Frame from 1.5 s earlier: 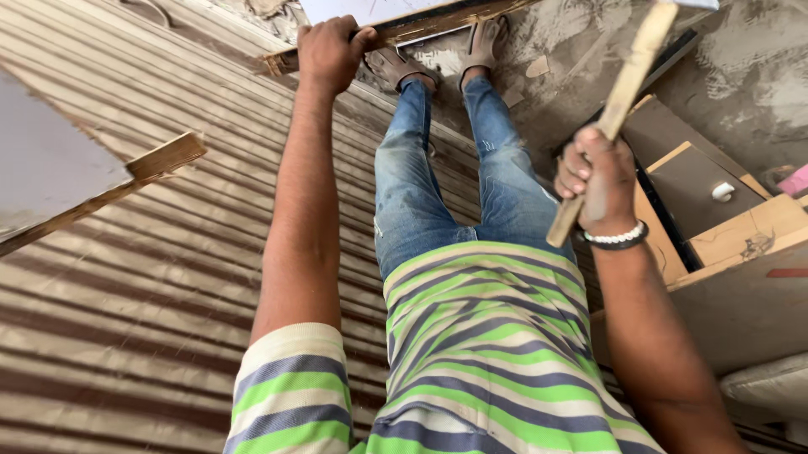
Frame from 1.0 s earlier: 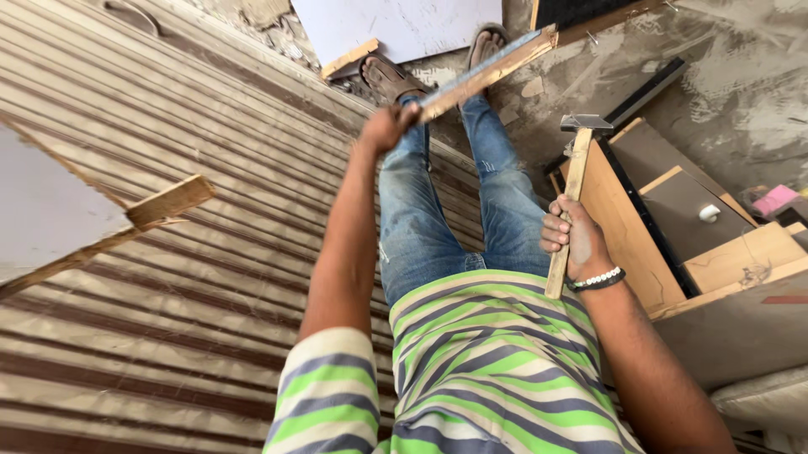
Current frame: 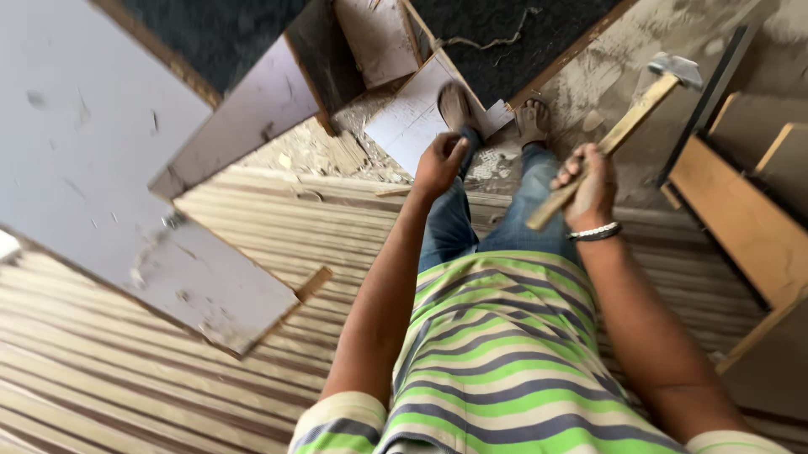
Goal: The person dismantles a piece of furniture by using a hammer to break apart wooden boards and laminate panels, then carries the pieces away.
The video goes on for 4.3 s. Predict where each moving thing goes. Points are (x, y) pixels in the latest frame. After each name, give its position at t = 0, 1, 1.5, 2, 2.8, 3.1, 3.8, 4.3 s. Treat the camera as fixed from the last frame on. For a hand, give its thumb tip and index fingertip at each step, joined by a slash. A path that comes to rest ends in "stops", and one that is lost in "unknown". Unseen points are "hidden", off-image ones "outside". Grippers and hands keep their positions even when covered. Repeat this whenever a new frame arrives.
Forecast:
hammer with wooden handle: (621, 131) (539, 156) (557, 186) (544, 132) (549, 136) (633, 123) (613, 130) (670, 100)
left hand: (462, 141)/(456, 139) (486, 61)/(487, 74) (485, 63)/(486, 78) (484, 66)/(483, 75) (481, 72)/(485, 87) (481, 70)/(481, 95) (477, 75)/(482, 84) (496, 87)/(499, 97)
right hand: (591, 148)/(580, 159) (508, 178)/(501, 189) (524, 171)/(517, 178) (528, 157)/(523, 164) (536, 159)/(535, 158) (589, 133)/(576, 141) (572, 128)/(560, 139) (642, 106)/(626, 112)

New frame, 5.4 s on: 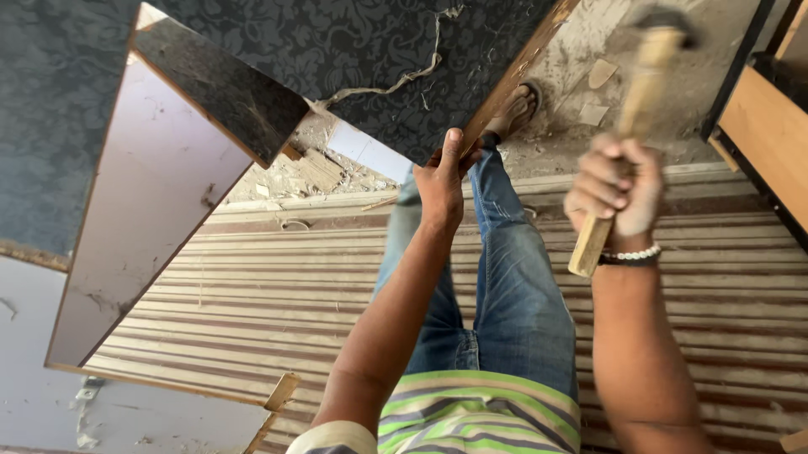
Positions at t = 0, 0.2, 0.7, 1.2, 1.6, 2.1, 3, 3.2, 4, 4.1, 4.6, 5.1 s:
hammer with wooden handle: (635, 120) (585, 131) (567, 123) (668, 119) (603, 119) (572, 113) (692, 60) (688, 64) (706, 36) (659, 10) (699, 19) (768, 29)
left hand: (455, 135)/(463, 136) (457, 132)/(473, 139) (460, 128)/(487, 137) (459, 132)/(483, 138) (458, 129)/(480, 137) (455, 132)/(477, 137) (593, 51)/(586, 52) (601, 13)/outside (535, 20)/outside (538, 13)/outside (525, 20)/outside (533, 17)/outside
right hand: (617, 143)/(611, 169) (589, 149)/(586, 179) (543, 162)/(542, 181) (602, 172)/(593, 192) (570, 173)/(562, 190) (563, 145)/(561, 168) (693, 73)/(665, 119) (696, 73)/(668, 120) (687, 25)/(666, 63) (686, 14)/(659, 51) (681, 70)/(672, 93) (732, 44)/(724, 60)

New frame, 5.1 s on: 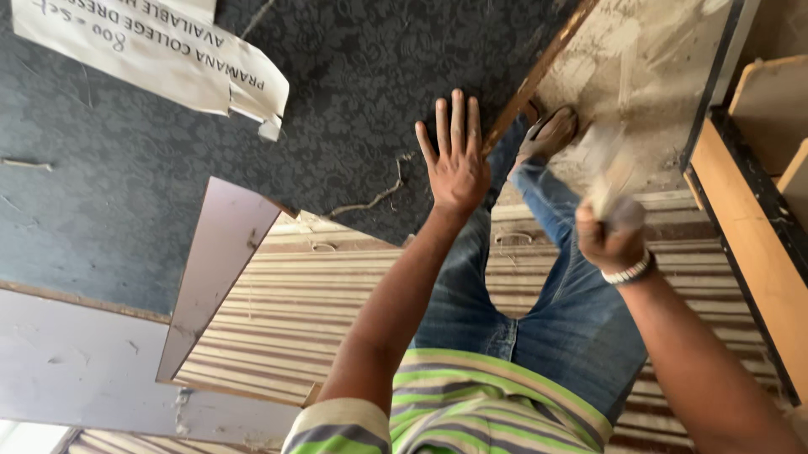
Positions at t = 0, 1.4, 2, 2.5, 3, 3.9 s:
hammer with wooden handle: (611, 187) (605, 141) (683, 95) (639, 82) (618, 100) (631, 81)
left hand: (471, 154)/(471, 106) (470, 149)/(480, 103) (516, 131)/(513, 67) (514, 87)/(524, 30) (515, 82)/(528, 26) (504, 89)/(527, 29)
right hand: (585, 198)/(591, 199) (585, 165)/(586, 172) (637, 121)/(624, 146) (639, 89)/(627, 116) (628, 98)/(623, 122) (616, 104)/(614, 126)

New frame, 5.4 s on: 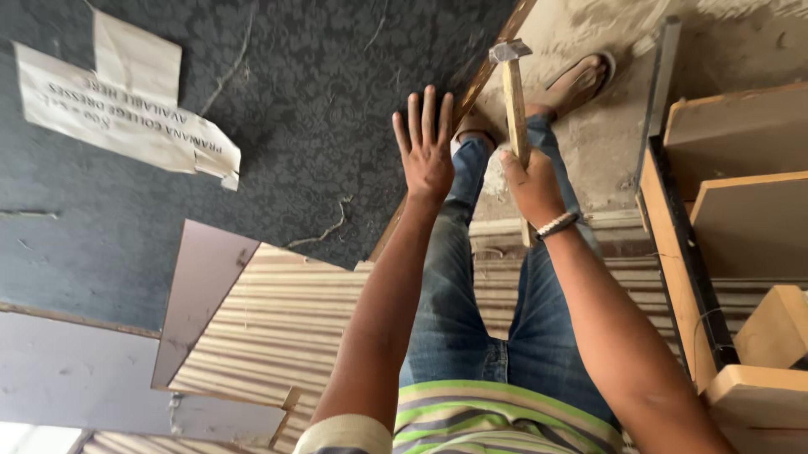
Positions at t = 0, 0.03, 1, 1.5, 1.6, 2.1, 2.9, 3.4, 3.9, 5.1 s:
hammer with wooden handle: (518, 129) (521, 124) (590, 53) (609, 70) (562, 60) (613, 29) (573, 55) (613, 110) (549, 43) outside
left hand: (432, 137)/(445, 92) (431, 138)/(445, 91) (472, 72)/(486, 3) (474, 70)/(487, 4) (474, 68)/(487, 2) (475, 77)/(487, 10) (465, 62)/outside (472, 69)/(494, 4) (473, 66)/(499, 4) (491, 46)/outside
right hand: (505, 150)/(508, 163) (509, 147)/(510, 160) (594, 48)/(585, 72) (609, 54)/(596, 70) (583, 56)/(572, 78) (574, 70)/(564, 99) (550, 83)/(550, 110) (563, 100)/(556, 115) (532, 68)/(534, 86) outside/(619, 1)

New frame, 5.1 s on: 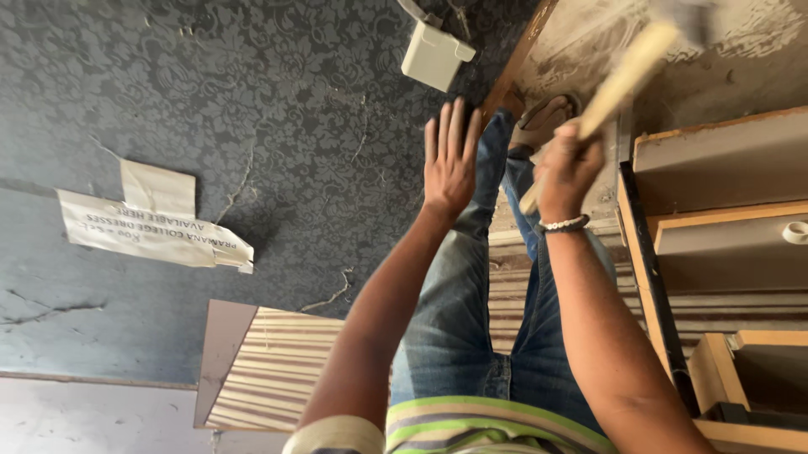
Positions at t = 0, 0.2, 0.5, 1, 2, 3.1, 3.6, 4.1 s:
hammer with wooden handle: (609, 98) (579, 88) (672, 114) (633, 125) (584, 60) outside outside outside
left hand: (462, 150)/(475, 107) (485, 114)/(496, 67) (480, 123)/(497, 76) (481, 115)/(499, 68) (477, 119)/(499, 73) (515, 57)/(537, 1) (518, 57)/(540, 1) (516, 65)/(545, 5)
right hand: (566, 127)/(559, 138) (543, 112)/(539, 127) (606, 135)/(581, 145) (561, 114)/(552, 125) (555, 100)/(548, 113) (601, 15)/(590, 44) (612, 11)/(594, 39) (596, 10)/(585, 31)

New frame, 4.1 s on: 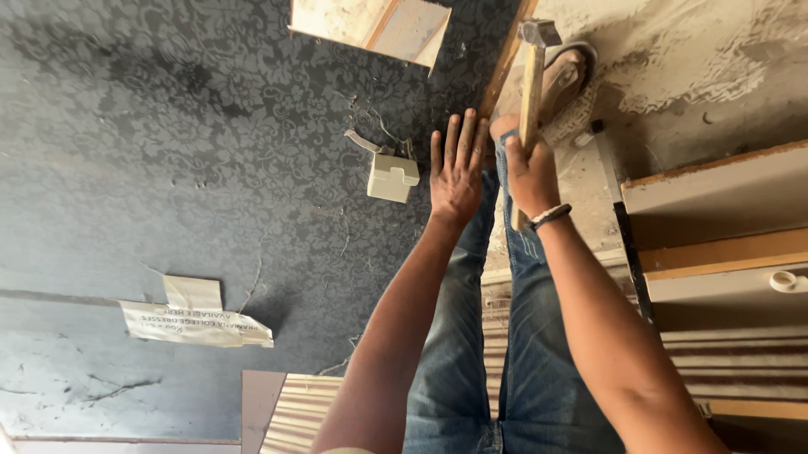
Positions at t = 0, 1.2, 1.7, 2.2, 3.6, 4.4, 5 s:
hammer with wooden handle: (529, 111) (635, 26) (562, 29) (674, 58) outside outside outside
left hand: (466, 164)/(480, 119) (481, 124)/(482, 71) (489, 119)/(488, 65) (522, 98)/(497, 10) outside outside outside
right hand: (512, 133)/(512, 143) (584, 27)/(577, 44) (554, 43)/(551, 61) (640, 93)/(631, 108) outside outside outside

